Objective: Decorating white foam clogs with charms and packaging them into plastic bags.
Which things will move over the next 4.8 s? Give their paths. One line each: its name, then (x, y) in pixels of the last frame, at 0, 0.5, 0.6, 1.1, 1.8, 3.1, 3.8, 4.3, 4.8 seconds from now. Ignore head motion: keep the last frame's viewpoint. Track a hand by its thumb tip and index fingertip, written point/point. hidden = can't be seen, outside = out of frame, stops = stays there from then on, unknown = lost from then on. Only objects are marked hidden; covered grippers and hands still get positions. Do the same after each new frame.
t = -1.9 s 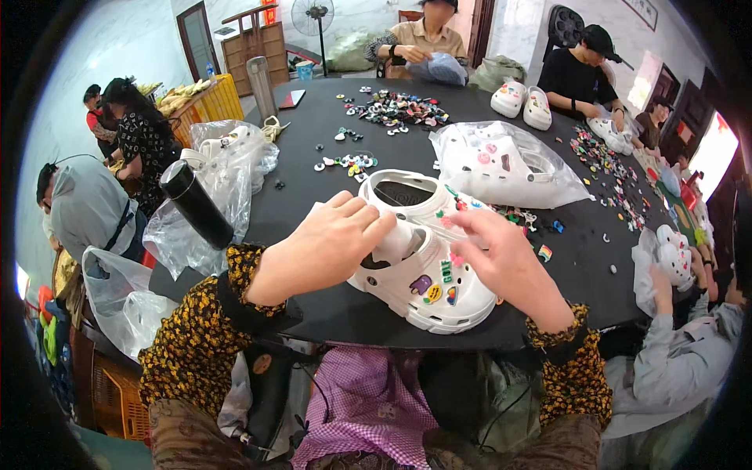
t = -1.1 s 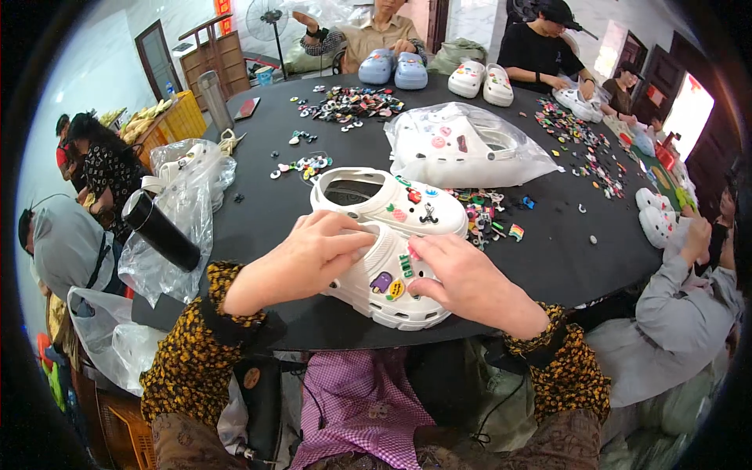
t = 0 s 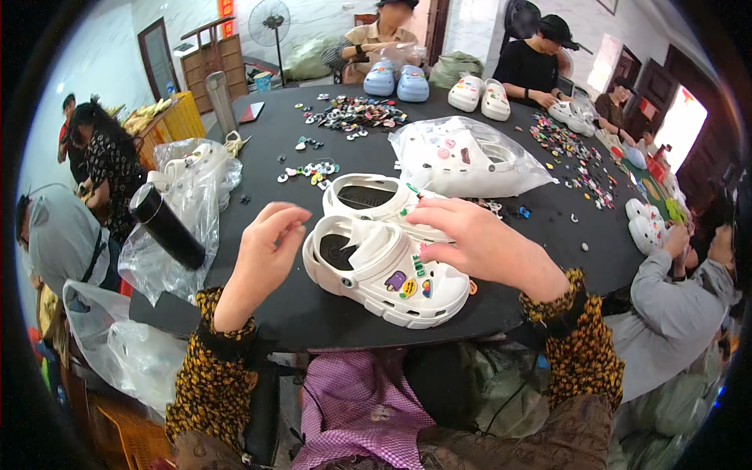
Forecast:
white clog with purple and yellow charms: (385, 273) (387, 276) (387, 274) (399, 278) (564, 232) (548, 194) stops
white clog with red and black charms: (388, 200) (372, 197) (376, 200) (400, 193) (595, 202) (584, 211) stops
clear plastic bag with barcode label: (466, 159) (466, 159) (466, 159) (466, 159) (466, 159) (459, 157) (399, 175) (411, 180) (414, 176)
white clog with pink and blue charms: (462, 164) (462, 164) (462, 164) (462, 164) (462, 164) (459, 166) (389, 179) (396, 183) (397, 180)
left hand: (300, 228)/(307, 215) (266, 181)/(274, 172) (275, 190)/(282, 184) (273, 195)/(280, 192) (269, 194)/(276, 191) (280, 204)/(286, 201) stops
right hand: (425, 254)/(415, 217) (403, 261)/(387, 233) (404, 266)/(386, 241) (418, 271)/(409, 244) (585, 216)/(587, 202) (518, 155)/(521, 155) (438, 160)/(433, 156) (481, 212)/(483, 197) (439, 234)/(435, 218)

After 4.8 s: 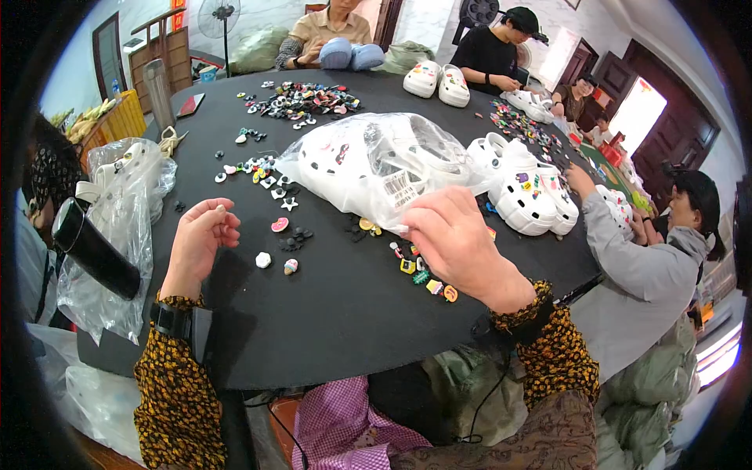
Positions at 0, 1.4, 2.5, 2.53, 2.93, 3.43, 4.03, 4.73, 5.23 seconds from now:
clear plastic bag with barcode label: (378, 168) (406, 168) (410, 176) (409, 176) (404, 171) (398, 169) (380, 163) (373, 163) (388, 165)
white clog with pink and blue charms: (358, 174) (389, 173) (372, 178) (371, 178) (367, 169) (351, 167) (351, 167) (359, 167) (372, 210)
white clog with green bear and flower charms: (402, 143) (494, 162) (470, 165) (468, 164) (470, 161) (443, 144) (443, 144) (386, 127) (384, 110)
left hand: (221, 208)/(229, 203) (375, 238)/(378, 234) (366, 264)/(370, 262) (365, 262)/(370, 260) (408, 239)/(388, 223) (394, 237)/(373, 229) (404, 192)/(397, 196) (348, 239)/(347, 227) (236, 159)/(233, 146)
right hand: (409, 237)/(406, 219) (434, 226)/(439, 216) (504, 185)/(505, 181) (503, 185)/(505, 181) (480, 203)/(481, 196) (453, 221)/(448, 187) (406, 170)/(416, 170) (396, 146)/(405, 148) (441, 174)/(430, 157)

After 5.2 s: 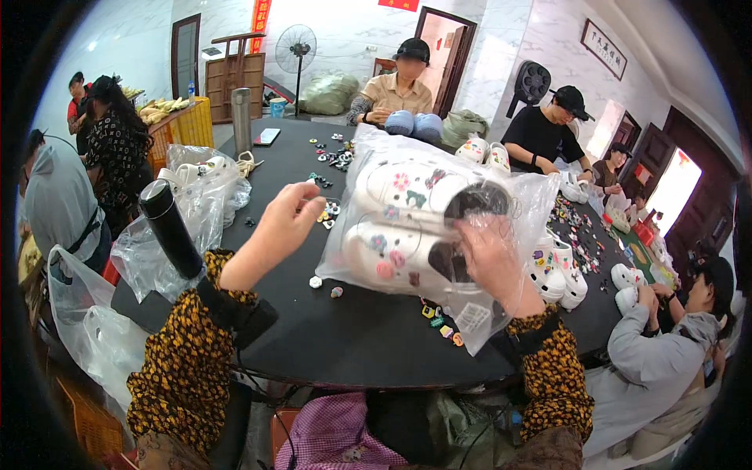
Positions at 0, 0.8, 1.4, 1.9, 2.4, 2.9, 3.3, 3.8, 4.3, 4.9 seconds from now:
clear plastic bag with barcode label: (429, 229) (410, 252) (385, 292) (375, 300) (368, 293) (372, 292) (369, 297) (381, 300) (371, 299) (367, 296)
white clog with pink and blue charms: (411, 258) (421, 311) (365, 323) (373, 324) (361, 313) (362, 307) (354, 307) (377, 327) (371, 323) (373, 321)
white clog with green bear and flower charms: (429, 194) (451, 236) (407, 256) (394, 259) (394, 259) (394, 259) (394, 259) (394, 259) (394, 259) (386, 257)
left hand: (319, 200)/(317, 189) (289, 170)/(297, 173) (353, 248)/(358, 213) (390, 318)/(403, 279) (434, 339)/(454, 330) (430, 347)/(452, 336) (425, 333)/(455, 312) (355, 294)/(366, 263) (350, 302)/(353, 272) (350, 305)/(356, 274)
right hand: (467, 242)/(461, 228) (475, 286)/(470, 268) (417, 298)/(417, 287) (469, 326)/(460, 316) (465, 271)/(465, 285) (470, 260)/(472, 270) (478, 277)/(475, 291) (458, 312)/(449, 317) (448, 312)/(427, 284) (414, 305)/(419, 273)

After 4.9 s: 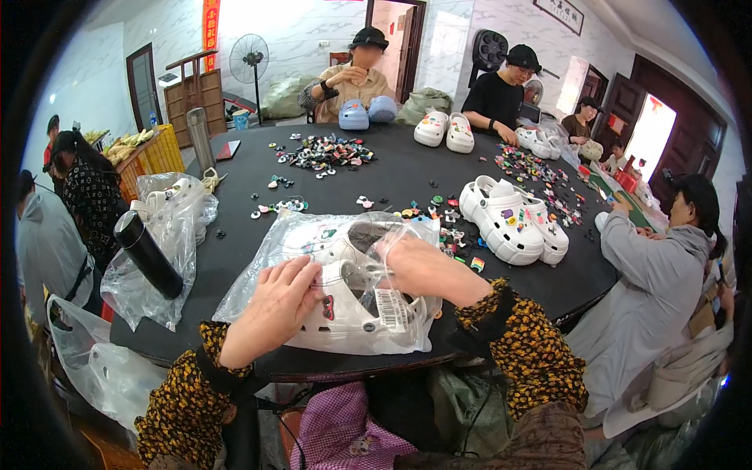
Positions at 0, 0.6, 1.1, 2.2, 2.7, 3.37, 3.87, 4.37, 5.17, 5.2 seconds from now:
clear plastic bag with barcode label: (335, 284) (353, 265) (363, 263) (268, 248) (270, 259) stops
white clog with pink and blue charms: (341, 308) (347, 307) (363, 322) (442, 263) (382, 233) (259, 245) stops
white clog with green bear and flower charms: (347, 243) (354, 233) (369, 234) (455, 201) (426, 223) (346, 252) (346, 252) (346, 252) (337, 250) (335, 252)
left hand: (315, 296)/(315, 265) (285, 272)/(282, 233) (268, 221)/(281, 230) (186, 183)/(185, 189) (296, 251)/(294, 207) (293, 311)/(285, 287) (298, 340)/(313, 336) (336, 277)/(344, 289) (313, 298)/(315, 282) (309, 297)/(312, 280)
right hand: (383, 286)/(382, 253) (388, 271)/(387, 261) (433, 282)/(422, 261) (488, 259)/(492, 246) (414, 245)/(406, 249) (320, 333)/(310, 317) (264, 388)/(230, 339) (313, 302)/(291, 259) (425, 194)/(417, 191) (424, 196)/(417, 193)

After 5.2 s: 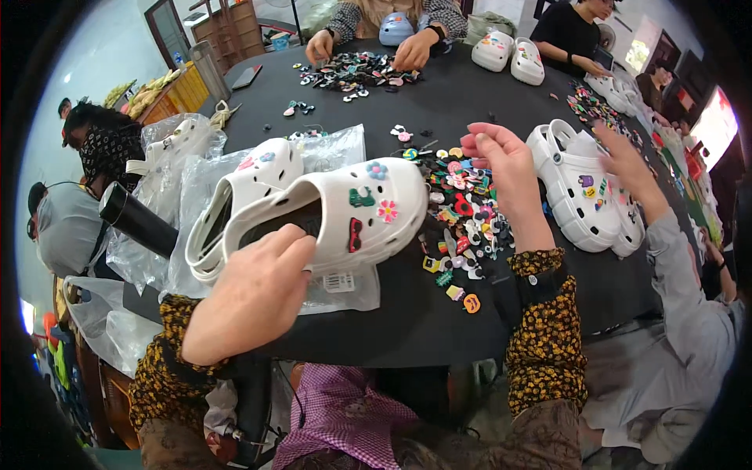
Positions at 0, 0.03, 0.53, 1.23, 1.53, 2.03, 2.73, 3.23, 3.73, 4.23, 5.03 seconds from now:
white clog with green bear and flower charms: (335, 221) (332, 223) (333, 241) (336, 251) (332, 256) (328, 261) (312, 264) stops
small pink charm: hidden hidden hidden hidden (436, 170) (409, 192) (351, 234) (345, 245) (346, 244) (346, 246) (353, 245)
left hand: (306, 280)/(308, 260) (300, 278)/(303, 259) (324, 302)/(316, 285) (340, 294)/(321, 289) (343, 301)/(327, 295) (348, 313)/(333, 304) (355, 301)/(340, 275) (356, 300)/(347, 275) stops
right hand: (480, 133)/(470, 128) (478, 136)/(469, 130) (456, 155)/(446, 148) (431, 182)/(428, 174) (441, 173)/(438, 161) (416, 198)/(415, 186) (368, 234)/(357, 222) (365, 239)/(353, 235) (374, 243)/(355, 241) (362, 245)/(353, 240) (374, 249)/(360, 239)

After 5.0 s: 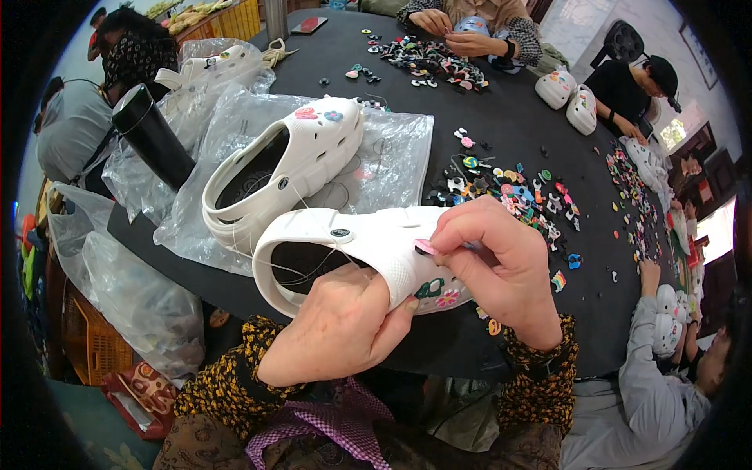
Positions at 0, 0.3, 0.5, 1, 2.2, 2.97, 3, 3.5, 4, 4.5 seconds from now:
small pink charm: (425, 247) (421, 248) (416, 252) (414, 260) (417, 245) (418, 242) (418, 242) (414, 245) (414, 244) (412, 239)
left hand: (406, 305)/(406, 274) (406, 303)/(405, 271) (406, 305)/(406, 274) (409, 308)/(411, 278) (407, 301)/(407, 270) (408, 300)/(402, 273) (407, 299)/(401, 272) (406, 300)/(403, 273) (408, 292)/(401, 275) (411, 282)/(396, 273)
right hand: (444, 257)/(439, 244) (445, 255)/(440, 249) (441, 272)/(432, 255) (443, 275)/(429, 264) (439, 254)/(432, 241) (437, 244)/(436, 234) (435, 246)/(434, 236) (433, 249)/(426, 242) (441, 262)/(426, 247) (443, 257)/(424, 245)

